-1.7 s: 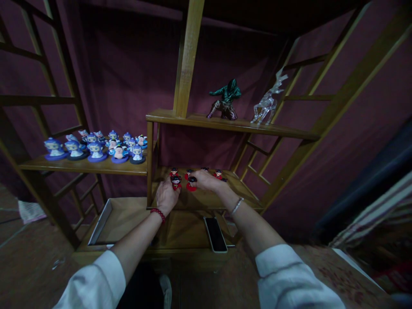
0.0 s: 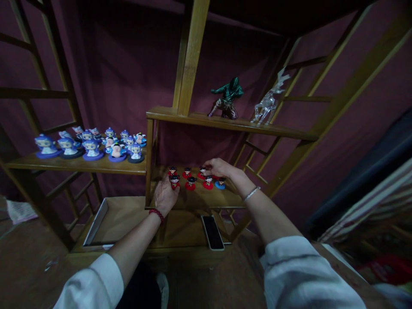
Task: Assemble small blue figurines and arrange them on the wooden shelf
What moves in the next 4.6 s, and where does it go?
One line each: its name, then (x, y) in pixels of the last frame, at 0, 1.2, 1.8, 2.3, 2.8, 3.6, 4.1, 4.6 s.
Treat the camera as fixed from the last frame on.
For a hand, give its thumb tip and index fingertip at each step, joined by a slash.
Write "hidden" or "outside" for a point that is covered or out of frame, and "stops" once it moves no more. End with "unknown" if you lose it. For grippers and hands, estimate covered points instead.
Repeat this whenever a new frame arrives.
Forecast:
right hand: (204, 175)/(202, 168) (208, 186)/(203, 177) (205, 170)/(203, 163) (203, 174)/(199, 169) (203, 172)/(200, 165) (222, 185)/(217, 180) (221, 186)/(218, 182) (222, 186)/(217, 177)

